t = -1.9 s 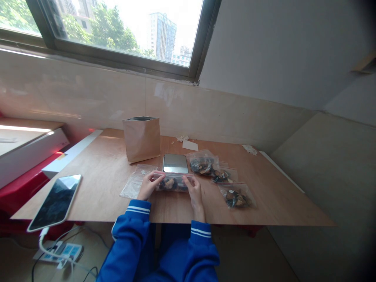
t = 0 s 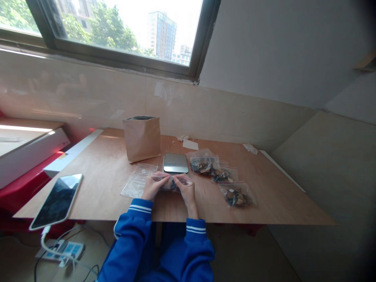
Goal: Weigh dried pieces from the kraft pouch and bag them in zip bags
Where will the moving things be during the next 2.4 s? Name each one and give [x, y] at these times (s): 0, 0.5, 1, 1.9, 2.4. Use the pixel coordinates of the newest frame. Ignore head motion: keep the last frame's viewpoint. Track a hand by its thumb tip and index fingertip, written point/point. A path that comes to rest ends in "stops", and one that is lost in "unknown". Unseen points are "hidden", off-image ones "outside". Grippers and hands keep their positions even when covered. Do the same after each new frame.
clear zip bag of dried pieces: [170, 183] [170, 185] [169, 184] [169, 186] [198, 179]
left hand: [170, 178]/[170, 177] [170, 178]/[170, 178] [165, 172]/[166, 175] [157, 167]/[164, 178] [150, 159]/[156, 162]
right hand: [174, 177]/[174, 178] [172, 178]/[171, 179] [179, 174]/[173, 177] [180, 174]/[178, 179] [219, 167]/[205, 175]

